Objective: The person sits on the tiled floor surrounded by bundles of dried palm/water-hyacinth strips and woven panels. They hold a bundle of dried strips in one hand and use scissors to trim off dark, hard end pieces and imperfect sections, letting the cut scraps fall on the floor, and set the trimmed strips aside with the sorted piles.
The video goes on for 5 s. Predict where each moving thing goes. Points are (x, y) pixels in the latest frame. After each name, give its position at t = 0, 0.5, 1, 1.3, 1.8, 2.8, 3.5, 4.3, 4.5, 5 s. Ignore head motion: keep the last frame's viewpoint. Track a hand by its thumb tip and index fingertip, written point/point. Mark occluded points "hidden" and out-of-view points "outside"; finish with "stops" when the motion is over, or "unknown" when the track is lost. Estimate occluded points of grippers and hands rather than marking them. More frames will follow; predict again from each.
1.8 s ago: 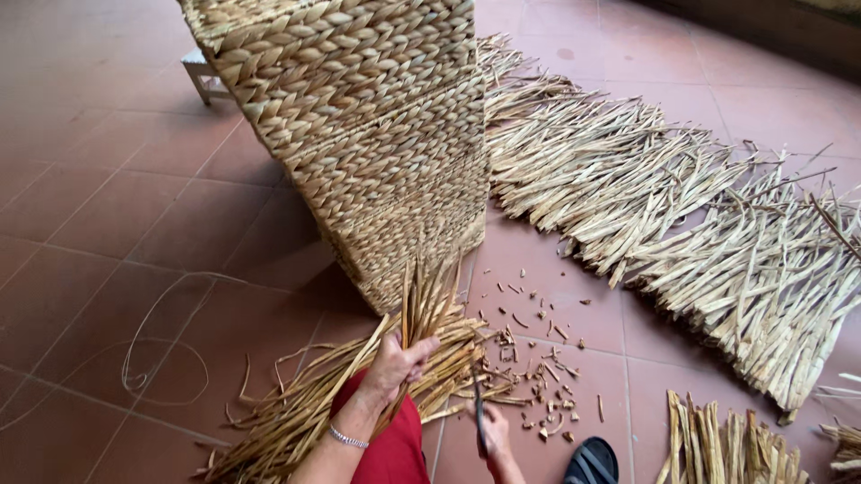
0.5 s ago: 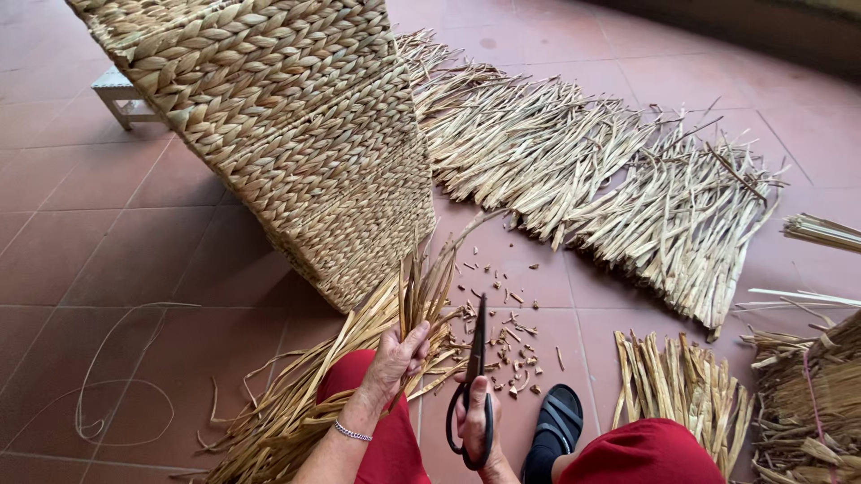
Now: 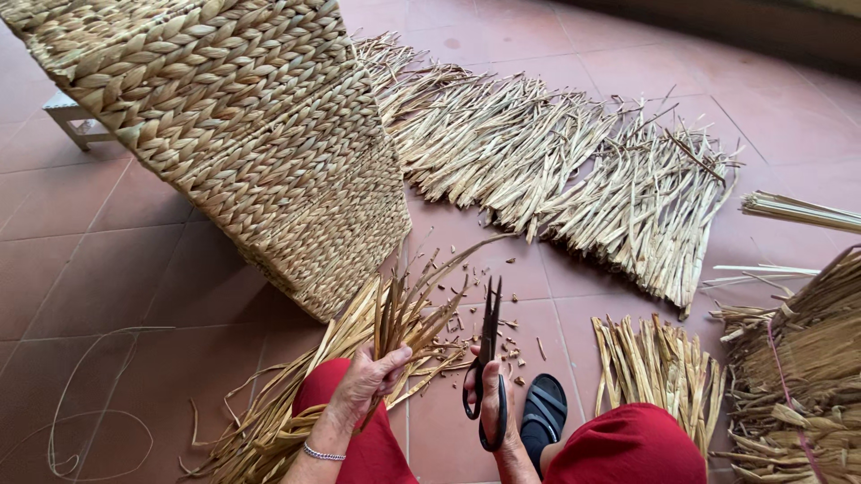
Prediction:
black scissors: (487, 366) (493, 368) (515, 353) (517, 354) (518, 352) (505, 361) (473, 371) (456, 379) (456, 381) (449, 388)
bunch of long dried strips with tapered tips: (391, 333) (391, 334) (399, 349) (402, 349) (396, 337) (391, 335) (400, 337) (390, 329) stops
left hand: (407, 351)/(404, 356) (406, 358)/(404, 358) (410, 376)/(409, 379) (407, 363)/(410, 379) (402, 353)/(406, 353) (400, 353)/(401, 346) (399, 348)/(408, 359) (399, 343)/(400, 338) (391, 338)/(397, 335) (386, 334)/(397, 335)
right hand: (496, 360)/(473, 346) (505, 362)/(476, 361) (526, 354)/(503, 330) (528, 352)/(497, 344) (534, 362)/(503, 325) (520, 367)/(483, 350) (483, 368)/(456, 371) (458, 385)/(445, 378) (460, 386)/(442, 383) (450, 389)/(439, 394)

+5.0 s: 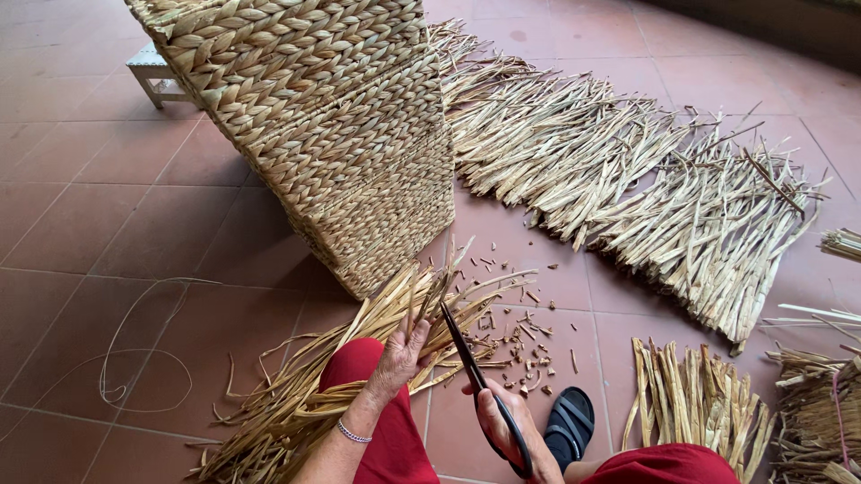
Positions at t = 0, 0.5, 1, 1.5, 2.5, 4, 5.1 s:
black scissors: (480, 387) (489, 382) (495, 379) (491, 379) (516, 370) (508, 410) (503, 366)
bunch of long dried strips with tapered tips: (422, 315) (429, 320) (439, 328) (439, 328) (446, 337) (480, 202) outside
left hand: (423, 324)/(434, 326) (422, 326)/(429, 322) (433, 333)/(437, 318) (437, 336)/(441, 314) (439, 348)/(444, 328) (500, 214)/(497, 218) outside
right hand: (482, 389)/(469, 391) (490, 382)/(475, 380) (486, 384)/(496, 358) (484, 384)/(491, 359) (527, 368)/(504, 352) (496, 392)/(485, 398) (482, 385)/(475, 393)

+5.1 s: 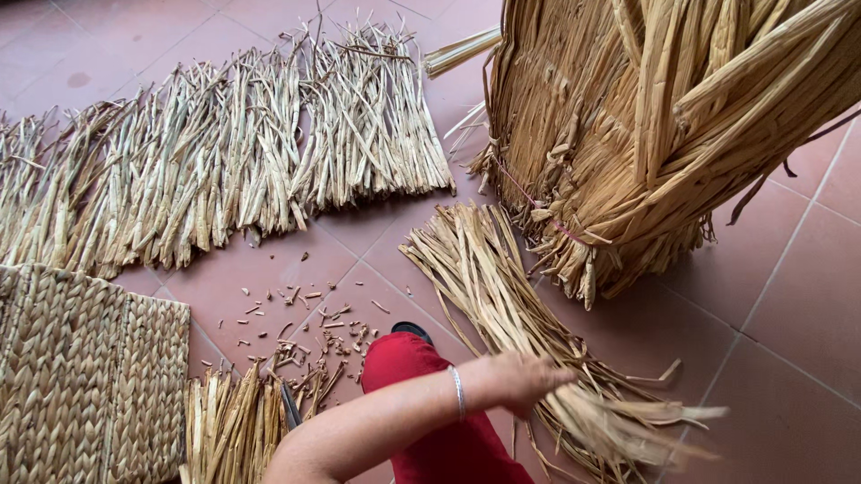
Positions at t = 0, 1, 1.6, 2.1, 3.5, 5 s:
black scissors: (291, 407) (508, 317) (463, 338) (531, 377) (324, 388) (279, 412)
bunch of long dried strips with tapered tips: (572, 397) (499, 312) (460, 316) (495, 355) hidden hidden
bunch of brown dried strips with blunt ends: hidden hidden hidden hidden outside (274, 453)
left hand: (527, 418)/(575, 378) (175, 453)/(181, 443) outside outside (305, 472)/(294, 467) (224, 468)/(190, 462)
right hand: (286, 445)/(290, 456) (488, 313)/(499, 316) (444, 335)/(457, 316) (514, 381)/(527, 364) (312, 401)/(310, 389) (265, 452)/(265, 428)

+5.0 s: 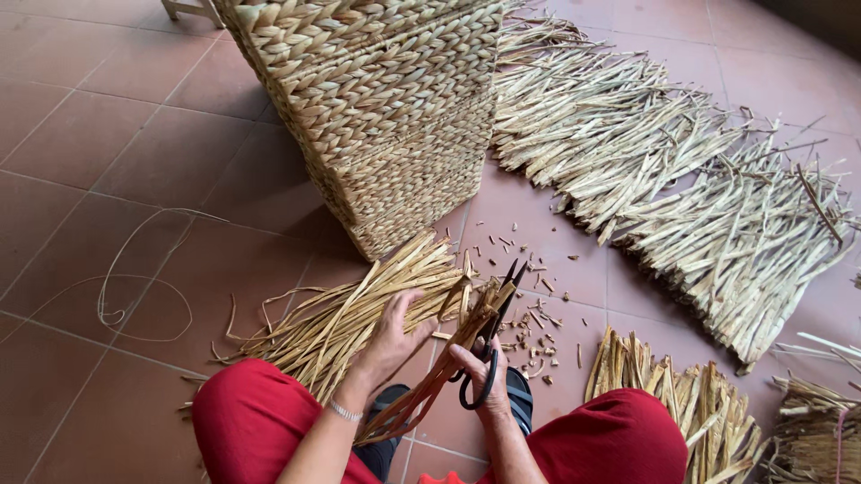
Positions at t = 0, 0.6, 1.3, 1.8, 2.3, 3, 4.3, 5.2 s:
black scissors: (487, 339) (469, 343) (481, 342) (469, 345) (463, 345) (461, 354) (454, 361) (453, 358)
bunch of brown dried strips with blunt ends: (455, 352) (443, 344) (435, 348) (433, 337) (424, 337) (406, 325) (411, 339) (400, 333)
left hand: (440, 326)/(425, 293) (436, 292)/(443, 301) (451, 337)/(454, 322) (444, 328)/(446, 322) (442, 333)/(447, 327) (426, 324)/(425, 326) (427, 321)/(431, 318) (422, 328)/(417, 324)
right hand: (455, 347)/(466, 332) (440, 365)/(443, 336) (448, 352)/(462, 332) (442, 355)/(452, 337) (438, 354)/(446, 336) (466, 354)/(449, 346) (462, 358)/(444, 351) (455, 355)/(449, 339)

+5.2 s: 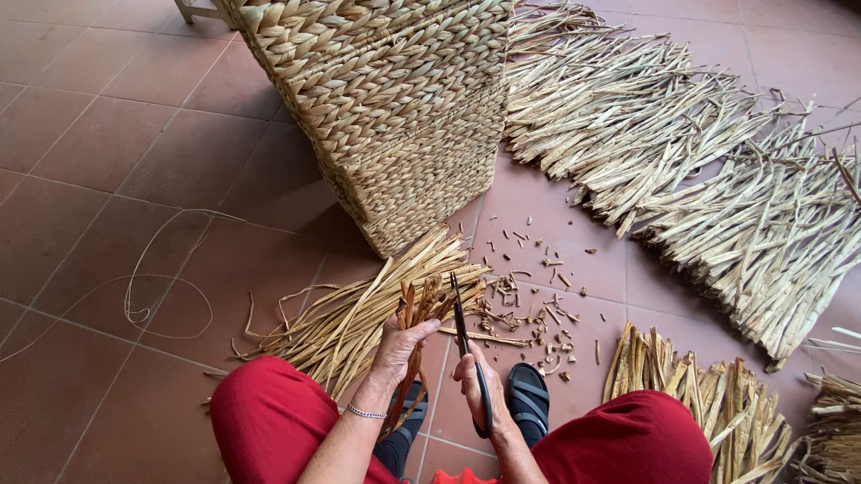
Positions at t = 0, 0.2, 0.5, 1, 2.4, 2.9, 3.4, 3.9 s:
left hand: (435, 325)/(430, 321) (434, 323)/(428, 319) (433, 325)/(429, 319) (420, 309)/(423, 304) (431, 328)/(426, 321) (430, 333)/(430, 319) (432, 325)/(439, 319) (430, 331)/(444, 333)
right hand: (468, 352)/(462, 335) (465, 354)/(463, 336) (468, 351)/(460, 354) (470, 358)/(447, 357) (475, 357)/(461, 340) (484, 353)/(464, 353) (465, 359)/(460, 345) (460, 362)/(464, 340)

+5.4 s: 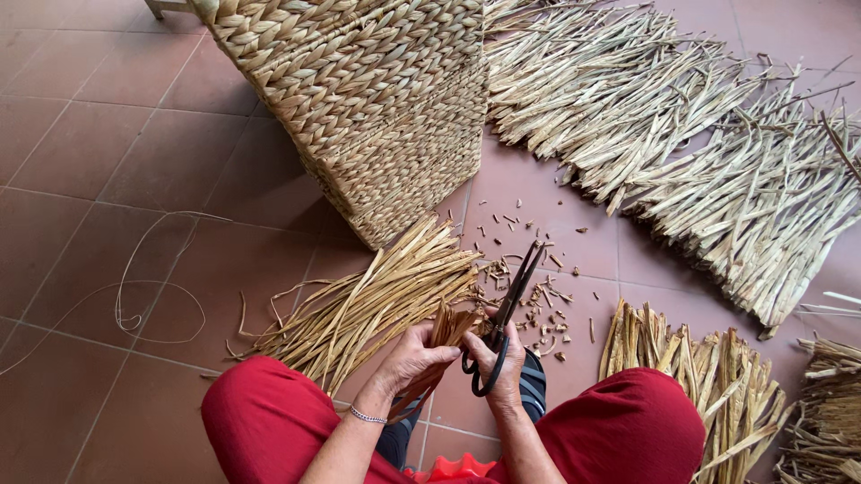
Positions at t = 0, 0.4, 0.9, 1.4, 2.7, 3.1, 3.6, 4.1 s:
black scissors: (499, 325) (465, 339) (459, 341) (482, 332) (481, 337) (472, 339) (480, 319) (518, 320)
bunch of brown dried strips with blunt ends: (439, 347) (404, 318) (403, 320) (415, 329) (415, 344) (412, 340) (447, 338) (485, 328)
left hand: (456, 350)/(463, 333) (421, 310)/(421, 306) (420, 314)/(419, 313) (431, 315)/(437, 310) (443, 329)/(446, 319) (443, 315)/(442, 321) (478, 318)/(481, 308) (461, 346)/(456, 334)
right hand: (467, 332)/(485, 310) (465, 333)/(453, 326) (461, 340)/(449, 337) (466, 330)/(469, 335) (462, 350)/(484, 317) (456, 357)/(478, 328) (445, 347)/(471, 313) (484, 323)/(502, 312)

